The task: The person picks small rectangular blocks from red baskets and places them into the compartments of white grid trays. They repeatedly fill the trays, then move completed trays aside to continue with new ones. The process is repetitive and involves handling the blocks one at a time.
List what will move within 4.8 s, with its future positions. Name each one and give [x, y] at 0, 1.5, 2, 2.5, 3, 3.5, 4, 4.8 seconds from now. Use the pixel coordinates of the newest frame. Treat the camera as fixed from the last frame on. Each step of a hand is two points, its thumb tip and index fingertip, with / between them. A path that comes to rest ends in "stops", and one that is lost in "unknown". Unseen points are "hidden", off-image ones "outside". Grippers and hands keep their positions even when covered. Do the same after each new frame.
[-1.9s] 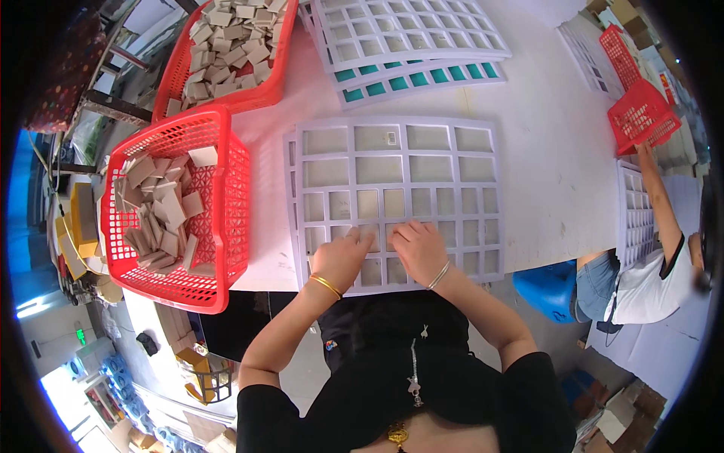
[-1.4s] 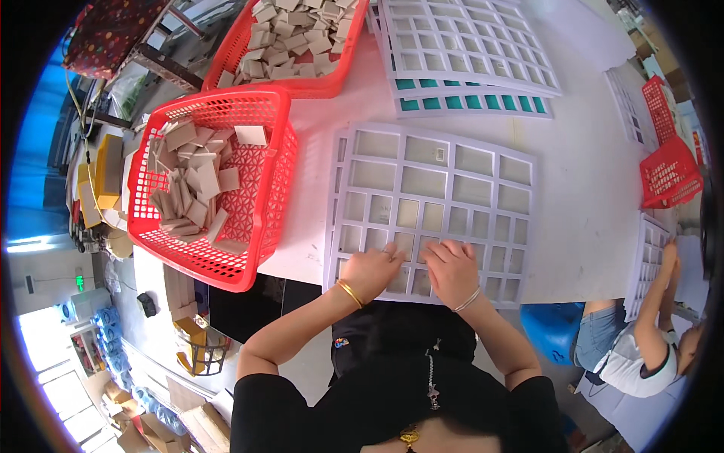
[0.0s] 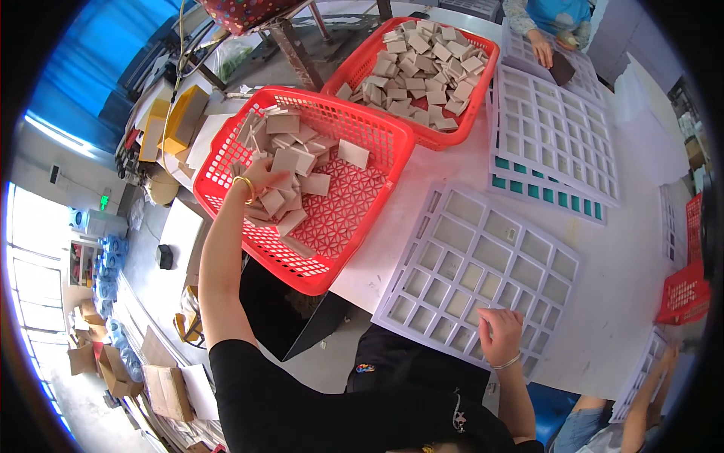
white grid tray: [483, 281] [483, 281] [483, 281] [483, 281] [483, 281] [493, 286] [598, 330] [647, 377]
large beige block: hidden [510, 252] [492, 254] [490, 254] [491, 253] [491, 253] [491, 253] hidden
large beige block: hidden [511, 268] [539, 245] [493, 225] [495, 227] [498, 224] [498, 224] hidden
left hand: [288, 173]/[286, 170] [492, 253]/[497, 243] [484, 239]/[487, 237] [462, 256]/[471, 254] [449, 231]/[456, 218] [403, 264]/[401, 250] [531, 323]/[538, 309] [318, 163]/[319, 151]
right hand: [485, 321]/[482, 312] [504, 281]/[509, 271] [549, 260]/[559, 247] [512, 225]/[508, 218] [517, 243]/[514, 229] [543, 336]/[554, 330] [639, 373]/[645, 376] [510, 304]/[518, 293]

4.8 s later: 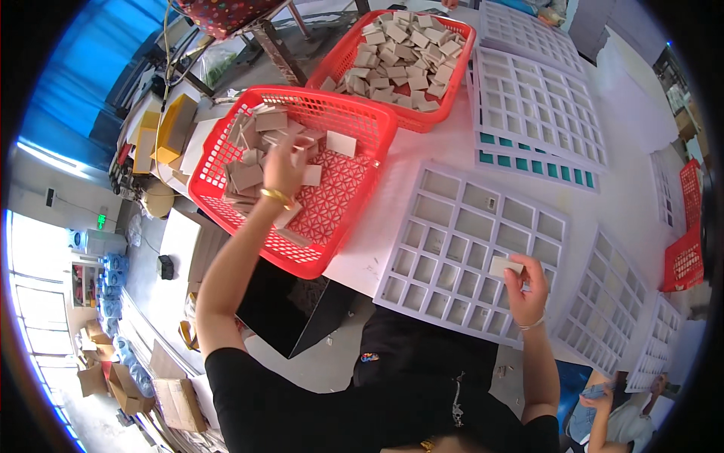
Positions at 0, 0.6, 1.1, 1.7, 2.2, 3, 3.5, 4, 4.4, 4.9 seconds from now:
small beige block: [505, 267] [481, 244] [454, 250] stops
large beige block: hidden hidden [273, 128] [456, 252] [471, 228] stops
large beige block: hidden hidden hidden [470, 254] [521, 236] [490, 202] [477, 200] [475, 200] [481, 199] [481, 199]
handful of small beige blocks: hidden hidden hidden hidden hidden hidden hidden hidden [356, 71] [405, 85]
left hand: [305, 154]/[304, 143] [287, 171]/[292, 146] [272, 139]/[265, 133] [452, 274]/[446, 253] [466, 245]/[470, 227] [452, 248]/[464, 238] [461, 254]/[473, 241] [335, 75]/[326, 59] [349, 91]/[349, 76] [412, 77]/[411, 72]
right hand: [507, 272]/[513, 260] [487, 248]/[490, 235] [459, 247]/[459, 241] [459, 261]/[456, 222] [519, 241]/[524, 227] [496, 203]/[500, 197] [477, 202]/[478, 199] [473, 223]/[470, 213] [475, 232]/[475, 215] [478, 206]/[483, 190]

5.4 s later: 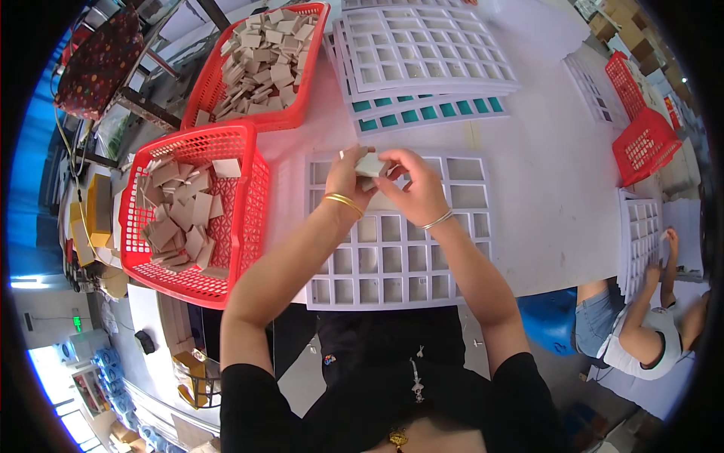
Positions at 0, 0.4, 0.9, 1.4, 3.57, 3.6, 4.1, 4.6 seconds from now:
handful of small beige blocks: [370, 166] [362, 198] [354, 209] [381, 202] [363, 252] [364, 250] hidden hidden
left hand: [358, 146]/[365, 149] [341, 178]/[362, 176] [324, 194]/[348, 189] [334, 199]/[339, 197] [357, 238]/[361, 232] [351, 232]/[358, 225] [328, 264]/[315, 246] [320, 275]/[303, 255]
right hand: [378, 183]/[384, 159] [370, 214]/[373, 202] [367, 221]/[366, 202] [395, 199]/[401, 185] [378, 256]/[377, 244] [372, 266]/[373, 253] [410, 251]/[407, 241] [400, 262]/[395, 253]

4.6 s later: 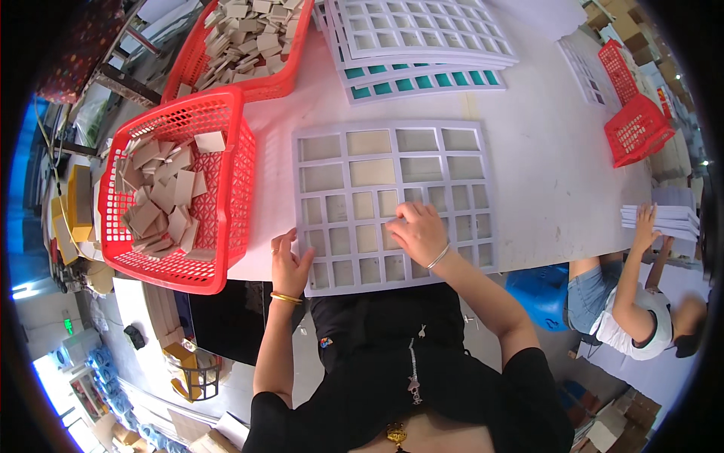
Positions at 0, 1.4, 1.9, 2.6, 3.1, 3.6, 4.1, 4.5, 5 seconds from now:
white grid tray: [423, 24] [423, 24] [428, 53] [413, 174] stops
stack of white grid trays: [419, 46] [419, 46] [421, 81] [404, 197] stops
small beige block: hidden hidden hidden [310, 308] [395, 186] [393, 167] [393, 174] stops
large beige block: hidden hidden hidden hidden hidden hidden hidden [195, 189] [346, 107]
left hand: [311, 252]/[293, 231] [330, 123]/[315, 103] [336, 160]/[317, 142] [292, 277]/[284, 271] [351, 245]/[344, 224] [145, 209]/[139, 202] [208, 206]/[194, 172] [204, 205]/[194, 179] [352, 139]/[337, 86]
right hand: [396, 235]/[392, 226] [510, 112]/[520, 101] [497, 152]/[509, 141] [483, 294]/[494, 273] [415, 183]/[415, 171] [401, 173]/[395, 161] [403, 177]/[395, 170] [399, 176]/[393, 173] [362, 113]/[354, 77]

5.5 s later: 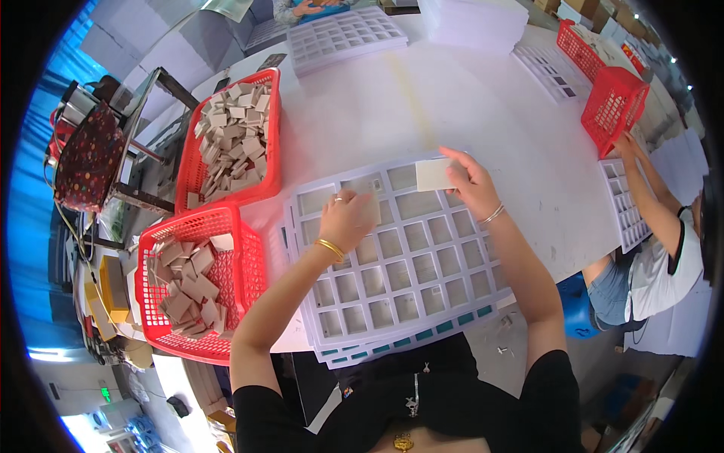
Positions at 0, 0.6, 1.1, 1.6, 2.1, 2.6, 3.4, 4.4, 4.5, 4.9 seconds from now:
large beige block: [436, 174] [413, 164] [365, 170] [369, 171] [367, 186] stops
handful of small beige blocks: hidden hidden hidden hidden hidden hidden [218, 165] [324, 203] [333, 213] [343, 239]
small beige block: hidden hidden hidden hidden hidden hidden hidden [339, 196] [349, 208] [381, 225]
small beige block: hidden hidden hidden hidden hidden hidden hidden [337, 218] [346, 228] [350, 259]
left hand: [371, 226]/[368, 197] [366, 249]/[374, 230] [360, 244]/[359, 231] [363, 241]/[368, 226] [364, 245]/[373, 227] [331, 209]/[336, 198] [223, 181]/[224, 164] [316, 195]/[317, 180] [325, 206]/[326, 191] [340, 229]/[343, 212]
right hand: [448, 169]/[441, 150] [423, 165]/[428, 142] [377, 168]/[377, 156] [380, 168]/[380, 157] [380, 178]/[378, 171] [378, 185]/[372, 177] [384, 209]/[379, 202] [346, 200]/[353, 182] [358, 211]/[362, 193] [393, 223]/[386, 208]

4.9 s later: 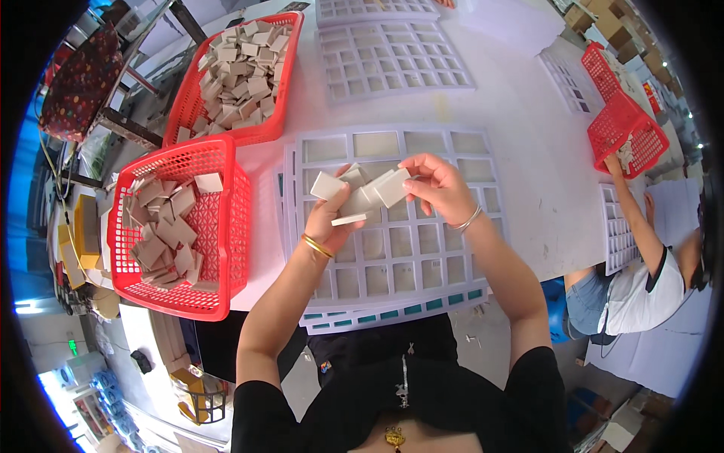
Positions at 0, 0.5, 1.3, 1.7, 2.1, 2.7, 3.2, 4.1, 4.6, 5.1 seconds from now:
white grid tray: [398, 210] [398, 210] [398, 210] [398, 210] [398, 210] [398, 210] [401, 208] [538, 205] stops
handful of small beige blocks: [346, 196] [317, 217] [318, 227] [322, 223] [288, 240] [281, 267] [291, 268] [387, 262] [353, 264] [334, 242]
small beige block: [391, 187] [402, 200] [396, 205] [396, 205] [396, 205] [396, 205] [396, 205] hidden hidden hidden
small beige block: [350, 219] [329, 242] [335, 248] [396, 228] [402, 242] [402, 242] [400, 241] hidden hidden hidden
small beige block: hidden hidden hidden hidden hidden hidden hidden [373, 251] [389, 209] [360, 220]
left hand: [346, 184]/[349, 168] [319, 207]/[319, 189] [320, 216]/[317, 196] [327, 217]/[324, 196] [291, 234]/[297, 222] [291, 261]/[291, 244] [298, 264]/[296, 244] [398, 260]/[399, 256] [356, 258]/[340, 244] [332, 230]/[330, 226]
right hand: [406, 186]/[400, 170] [408, 191]/[395, 184] [378, 240]/[369, 229] [408, 229]/[408, 220] [405, 239]/[403, 231] [410, 261]/[408, 247] [505, 221]/[505, 212] [594, 203]/[599, 191] [394, 208]/[396, 193] [357, 229]/[356, 207]

